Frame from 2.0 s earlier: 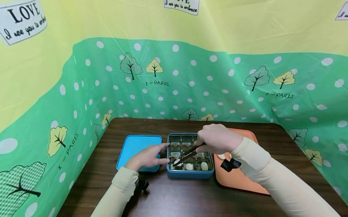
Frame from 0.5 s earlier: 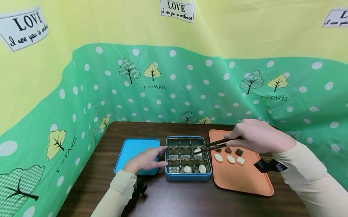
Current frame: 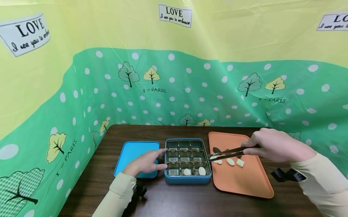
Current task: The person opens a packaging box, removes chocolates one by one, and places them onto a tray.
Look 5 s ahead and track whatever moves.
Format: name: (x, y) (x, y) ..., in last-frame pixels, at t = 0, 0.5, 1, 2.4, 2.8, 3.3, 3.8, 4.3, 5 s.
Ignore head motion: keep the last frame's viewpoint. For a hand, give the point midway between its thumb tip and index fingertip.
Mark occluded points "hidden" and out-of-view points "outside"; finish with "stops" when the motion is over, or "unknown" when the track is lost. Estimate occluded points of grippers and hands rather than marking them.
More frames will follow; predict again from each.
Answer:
metal tongs: (234, 153) (240, 162) (238, 163) (222, 152) (215, 154) (207, 161) (204, 161) (203, 161) (205, 157)
white teardrop-shaped chocolate: (214, 158) (221, 169) stops
right hand: (249, 154) (255, 163) (253, 165) (239, 155) (227, 157) (220, 162) (217, 165) (216, 165) (219, 160)

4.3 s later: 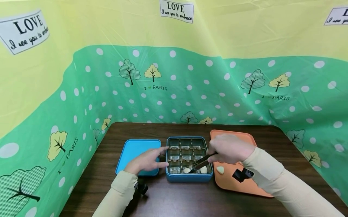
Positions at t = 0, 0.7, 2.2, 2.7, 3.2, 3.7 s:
metal tongs: (205, 160) (207, 156) (247, 158) (255, 163) (257, 163) (255, 159)
round white chocolate: (187, 170) (188, 165) (225, 161) (233, 168) stops
right hand: (218, 164) (221, 159) (263, 160) (271, 165) (272, 165) (272, 161)

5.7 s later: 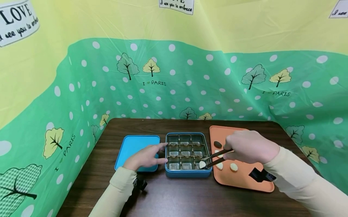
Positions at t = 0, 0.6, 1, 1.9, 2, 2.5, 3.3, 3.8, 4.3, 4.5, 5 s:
metal tongs: (219, 157) (215, 157) (214, 157) (217, 156) (217, 156) (222, 152) (244, 152) (260, 159) (268, 163) stops
oval white chocolate: (202, 165) (202, 164) (202, 164) (201, 164) (201, 163) (202, 159) (221, 155) (236, 163) (244, 169) (245, 169) (241, 167)
right hand: (233, 161) (228, 163) (228, 163) (231, 160) (232, 160) (238, 156) (262, 154) (277, 160) (285, 164) (285, 164) (290, 164)

